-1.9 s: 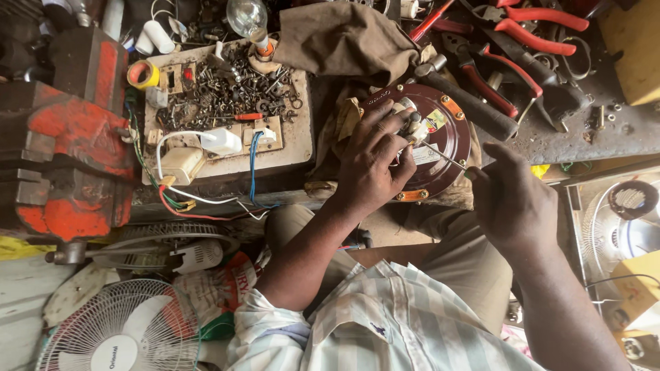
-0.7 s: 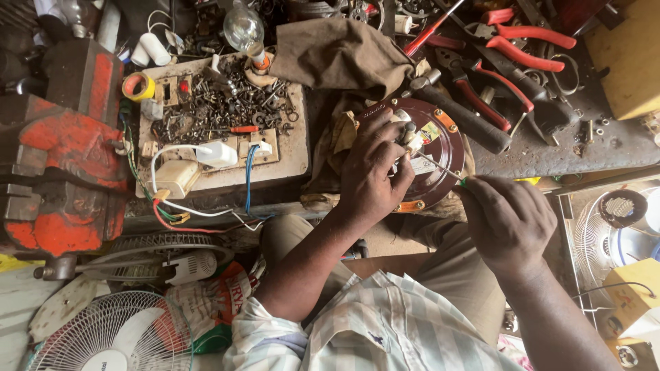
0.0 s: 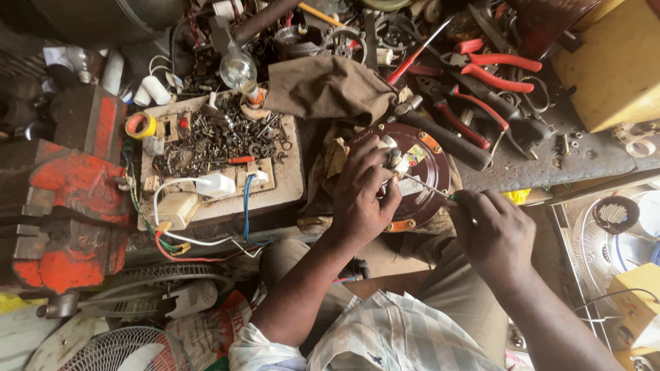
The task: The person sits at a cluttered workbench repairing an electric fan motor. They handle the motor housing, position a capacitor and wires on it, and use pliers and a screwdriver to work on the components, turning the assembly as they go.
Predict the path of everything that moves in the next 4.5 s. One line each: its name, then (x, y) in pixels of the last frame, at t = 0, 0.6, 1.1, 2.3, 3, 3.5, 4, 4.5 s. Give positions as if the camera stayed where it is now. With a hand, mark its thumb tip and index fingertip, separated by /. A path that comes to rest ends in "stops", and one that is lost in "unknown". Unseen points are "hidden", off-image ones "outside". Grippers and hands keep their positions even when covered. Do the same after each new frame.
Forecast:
green-handled screwdriver: (445, 195) (446, 202) (446, 202) (443, 207) (436, 203) (465, 207) (428, 212) (420, 200)
small white capacitor with wires: hidden hidden hidden hidden (384, 195) (371, 188) (367, 191) (364, 189)
left hand: (393, 178)/(389, 173) (395, 179)/(393, 174) (396, 181)/(392, 175) (399, 186)/(396, 181) (396, 184)/(392, 181) (381, 190)/(379, 173) (372, 208)/(368, 201) (385, 217)/(380, 206)
right hand: (448, 202)/(459, 193) (448, 205)/(455, 198) (452, 210)/(459, 202) (451, 230)/(443, 206) (445, 214)/(442, 198) (468, 221)/(468, 196) (410, 215)/(431, 184) (408, 203)/(430, 173)

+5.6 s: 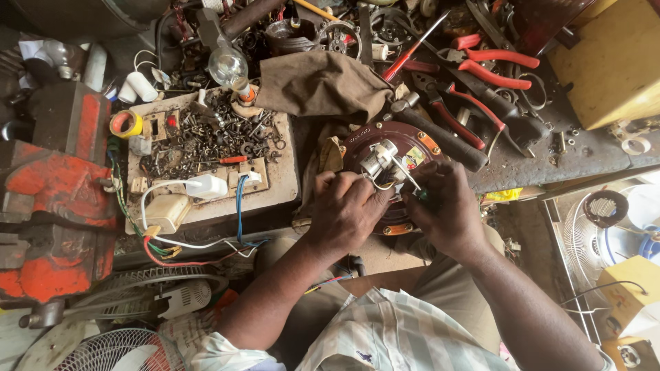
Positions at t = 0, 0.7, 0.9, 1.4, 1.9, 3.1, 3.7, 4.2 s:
green-handled screwdriver: (419, 190) (421, 177) (447, 178) (424, 206) (422, 202) (474, 225) (435, 222) (427, 216)
left hand: (388, 200)/(394, 184) (387, 202)/(391, 189) (386, 198)/(386, 190) (388, 199)/(392, 186) (389, 200)/(389, 189) (391, 194)/(384, 201) (394, 196)/(389, 196) (395, 197)/(389, 196)
right hand: (410, 200)/(425, 171) (406, 191)/(416, 168) (422, 188)/(437, 163) (404, 201)/(419, 181) (404, 196)/(420, 181) (440, 226)/(469, 203) (436, 244)/(436, 217) (431, 239)/(431, 212)

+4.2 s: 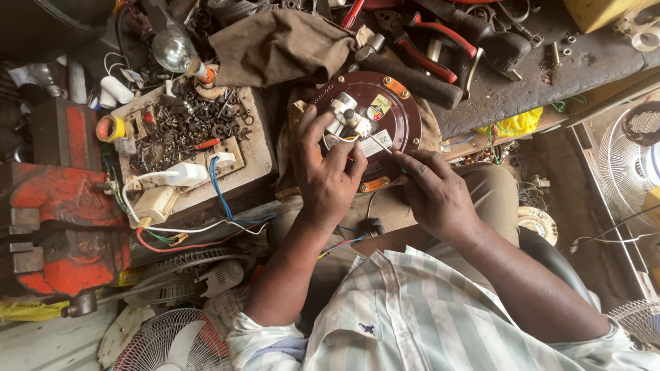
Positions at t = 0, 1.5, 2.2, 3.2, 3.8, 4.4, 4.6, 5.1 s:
green-handled screwdriver: (397, 158) (411, 163) (411, 161) (407, 160) (406, 159) (403, 156) stops
right hand: (406, 182)/(397, 153) (408, 173)/(419, 155) (411, 175)/(429, 148) (410, 178)/(422, 150) (408, 179)/(418, 153) (415, 174)/(413, 157) (418, 175)/(417, 153) (409, 166)/(413, 150)

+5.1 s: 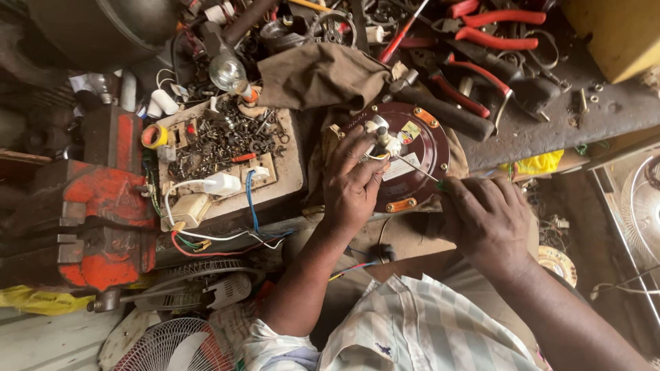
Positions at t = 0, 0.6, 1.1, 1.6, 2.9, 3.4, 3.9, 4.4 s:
green-handled screwdriver: (437, 182) (442, 177) (442, 170) (439, 174) (434, 170) (427, 170) (428, 169) (448, 180)
left hand: (386, 167)/(386, 161) (384, 163)/(383, 158) (383, 161)/(382, 157) (384, 161)/(382, 155) (385, 161)/(380, 156) (383, 162)/(380, 156) (382, 158)/(378, 157) (380, 176)/(373, 170)
right hand: (442, 196)/(448, 181) (443, 185)/(451, 168) (444, 179)/(453, 159) (445, 186)/(458, 165) (447, 204)/(432, 166) (445, 208)/(423, 166) (437, 180)/(436, 165) (454, 199)/(452, 174)

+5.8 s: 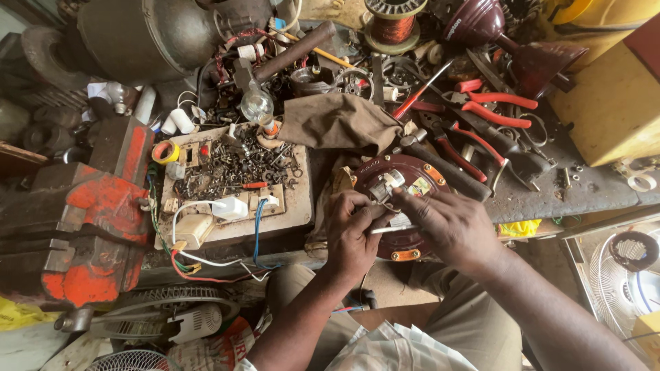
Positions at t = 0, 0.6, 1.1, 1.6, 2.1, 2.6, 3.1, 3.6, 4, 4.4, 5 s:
green-handled screwdriver: (410, 228) (420, 231) (421, 229) (430, 236) (452, 211) (453, 231) (445, 224) (432, 223) (439, 229) (435, 233) (451, 231)
left hand: (391, 215)/(387, 209) (397, 220)/(384, 214) (406, 223)/(408, 207) (405, 216)/(402, 208) (407, 217)/(407, 210) (407, 230)/(413, 219) (410, 227)/(412, 215) (406, 225)/(408, 214) (408, 227)/(408, 218) stops
right hand: (414, 237)/(399, 189) (419, 228)/(421, 197) (413, 228)/(422, 201) (421, 230)/(428, 197) (432, 214)/(444, 194) (427, 231)/(417, 227) (425, 228)/(417, 226) (422, 225)/(426, 217) (423, 230)/(425, 221) (421, 231)/(424, 222) (423, 233)/(417, 225)

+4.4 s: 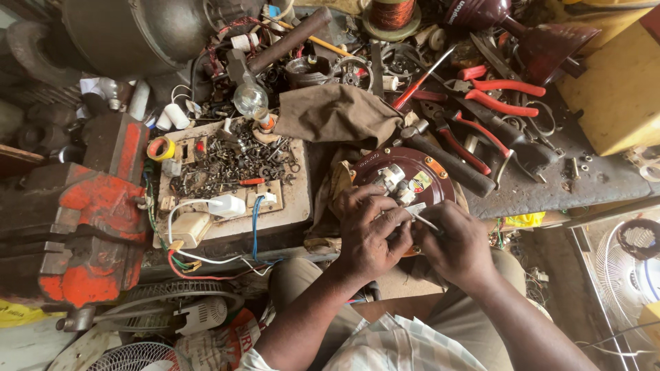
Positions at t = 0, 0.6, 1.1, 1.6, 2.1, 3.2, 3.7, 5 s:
green-handled screwdriver: (436, 229) (453, 226) (454, 219) (453, 218) (449, 218) (458, 217) (490, 241) (435, 233)
small white capacitor with wires: hidden hidden hidden hidden hidden (373, 202) (379, 209) (387, 217)
left hand: (407, 223)/(408, 214) (406, 225)/(406, 217) (408, 222)/(408, 214) (406, 221)/(409, 210) (404, 220)/(408, 210) (400, 219)/(395, 215) (396, 214)/(388, 213) (404, 214)/(398, 212)
right hand: (422, 227)/(425, 218) (424, 229)/(418, 221) (421, 227)/(421, 217) (420, 225)/(421, 218) (418, 223)/(419, 219) (424, 227)/(428, 204) (453, 241)/(462, 222) (436, 250)/(439, 228)

